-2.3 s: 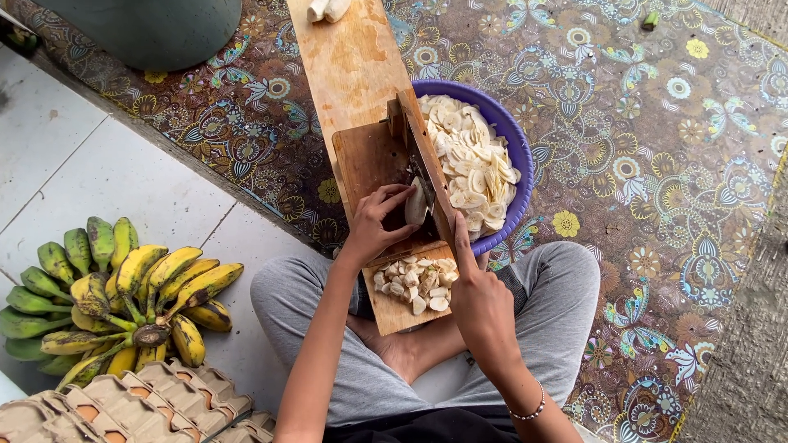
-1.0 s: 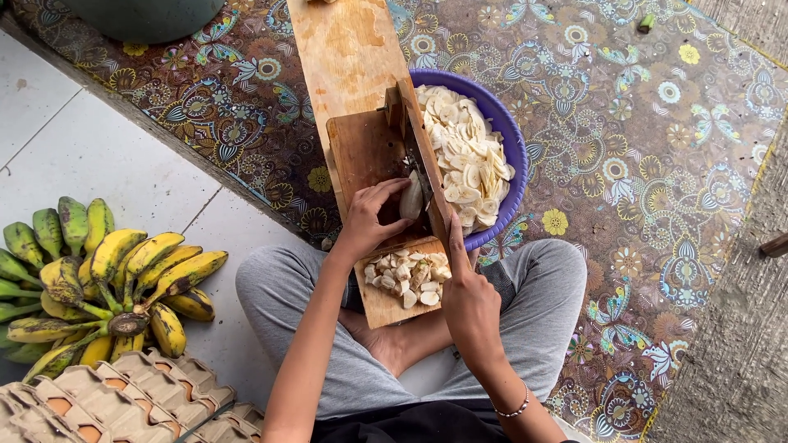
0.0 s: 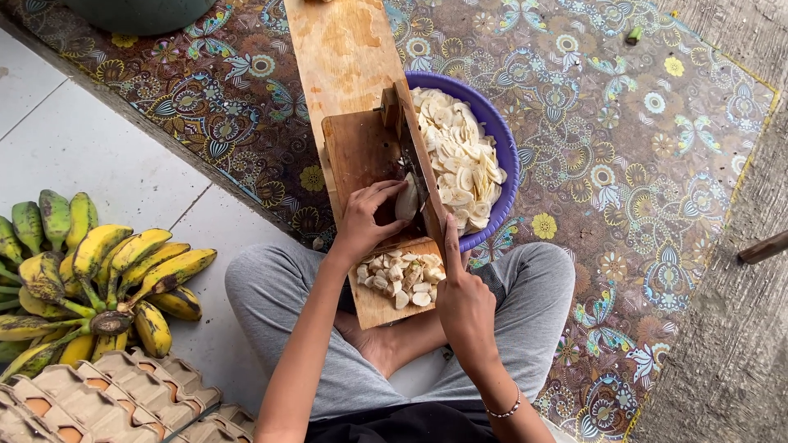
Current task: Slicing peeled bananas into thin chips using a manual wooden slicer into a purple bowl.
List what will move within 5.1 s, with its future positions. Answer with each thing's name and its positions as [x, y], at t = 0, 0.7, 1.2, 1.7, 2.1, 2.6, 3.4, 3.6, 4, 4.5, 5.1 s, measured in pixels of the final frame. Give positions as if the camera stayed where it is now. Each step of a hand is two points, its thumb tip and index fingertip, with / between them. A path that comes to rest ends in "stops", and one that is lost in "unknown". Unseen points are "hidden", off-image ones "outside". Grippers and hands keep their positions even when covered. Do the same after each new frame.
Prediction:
wooden slicer with blade lever: [420, 172] [425, 169] [421, 173] [424, 172] [425, 171] [421, 175] [423, 177] [422, 179] [426, 171] [427, 179] [426, 188]
right hand: [451, 285]/[449, 220] [456, 273]/[456, 200] [449, 283]/[449, 225] [458, 278]/[454, 213] [455, 272]/[457, 212] [444, 290]/[444, 227] [443, 285]/[446, 226] [439, 286]/[444, 227] [451, 272]/[457, 200] [447, 284]/[448, 225] [429, 285]/[449, 226]

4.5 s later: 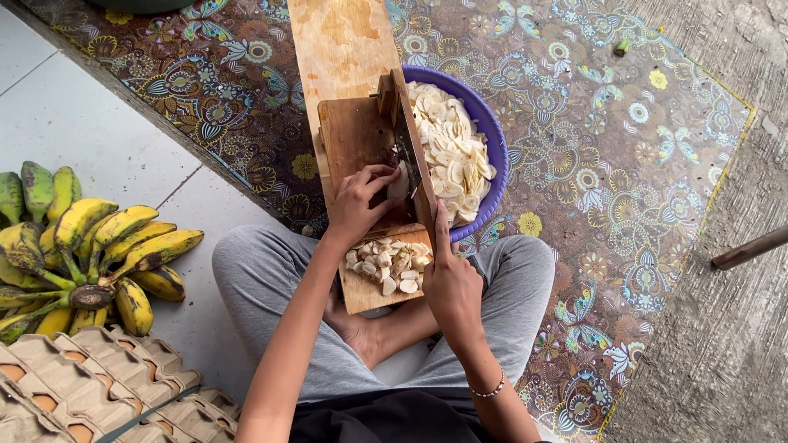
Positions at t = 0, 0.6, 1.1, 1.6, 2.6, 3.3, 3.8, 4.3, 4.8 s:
right hand: [436, 266]/[439, 208] [418, 266]/[440, 209] [430, 249]/[447, 199] [423, 251]/[433, 208] [433, 259]/[435, 214] [441, 253]/[440, 192] [435, 260]/[434, 215] [435, 260]/[438, 206] [431, 260]/[434, 213]

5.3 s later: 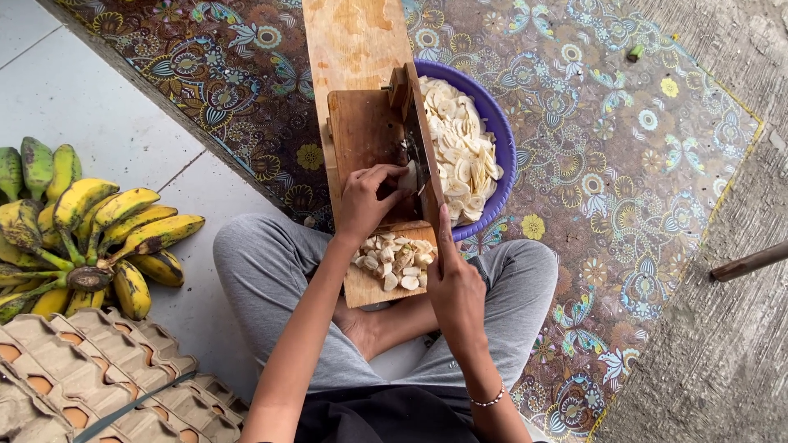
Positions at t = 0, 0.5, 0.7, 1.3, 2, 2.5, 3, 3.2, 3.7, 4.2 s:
right hand: [439, 264]/[446, 214] [436, 263]/[441, 214] [431, 259]/[436, 209] [431, 264]/[439, 214] [430, 269]/[444, 217] [428, 267]/[445, 217] [427, 266]/[447, 219] [426, 267]/[446, 218] [438, 255]/[453, 194] [436, 249]/[445, 209]

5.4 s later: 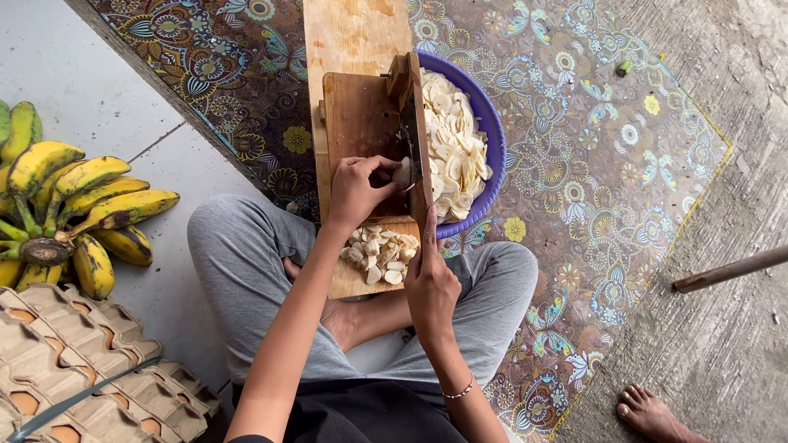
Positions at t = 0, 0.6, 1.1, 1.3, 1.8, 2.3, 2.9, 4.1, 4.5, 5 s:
right hand: [416, 252]/[429, 208] [430, 253]/[447, 201] [423, 254]/[444, 207] [431, 248]/[448, 194] [422, 254]/[441, 208] [418, 257]/[436, 212] [425, 256]/[443, 205] [417, 260]/[437, 214] stops

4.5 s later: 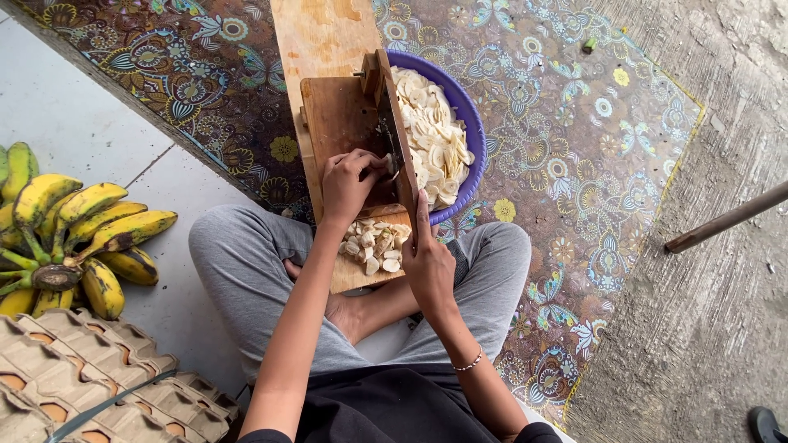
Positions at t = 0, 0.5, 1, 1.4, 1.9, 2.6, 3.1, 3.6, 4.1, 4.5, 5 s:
left hand: [382, 171]/[382, 168] [386, 170]/[384, 167] [386, 173]/[387, 171] [385, 175]/[387, 172] [382, 173]/[389, 169] [374, 181]/[391, 170] [372, 180]/[391, 171] [371, 183]/[391, 172] [371, 183]/[392, 170] [371, 183]/[392, 173] [378, 204]/[396, 197]

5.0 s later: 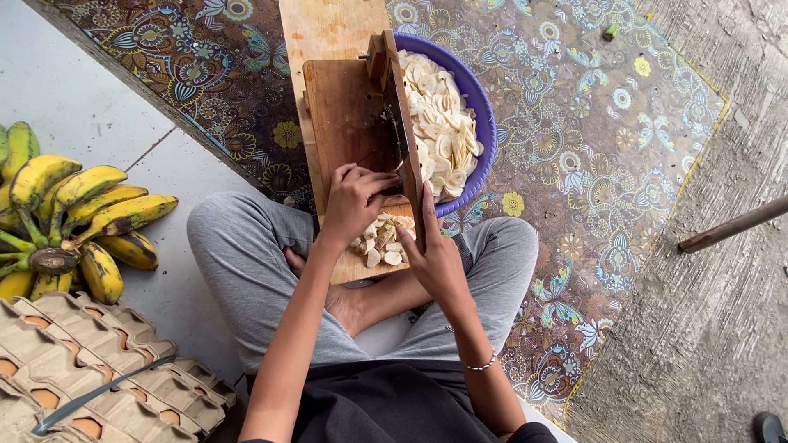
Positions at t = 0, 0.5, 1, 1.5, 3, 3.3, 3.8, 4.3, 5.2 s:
wooden slicer with blade lever: [409, 129] [405, 138] [405, 138] [405, 138] [402, 134] [402, 133] [404, 141] [402, 153] [384, 145]
left hand: [379, 194]/[398, 188] [397, 210]/[401, 179] [401, 250]/[403, 234] [403, 251]/[408, 239] [446, 237]/[438, 224] [444, 237]/[438, 225] [439, 245]/[433, 223] [432, 252]/[424, 228] [410, 250]/[398, 222]
right hand: [401, 228]/[425, 184] [416, 153]/[414, 131] [404, 152]/[404, 142] [398, 154]/[404, 144] [412, 170]/[390, 150] [401, 158]/[397, 145] [444, 103]/[434, 94] [454, 136]/[458, 116] [422, 134]/[442, 107]

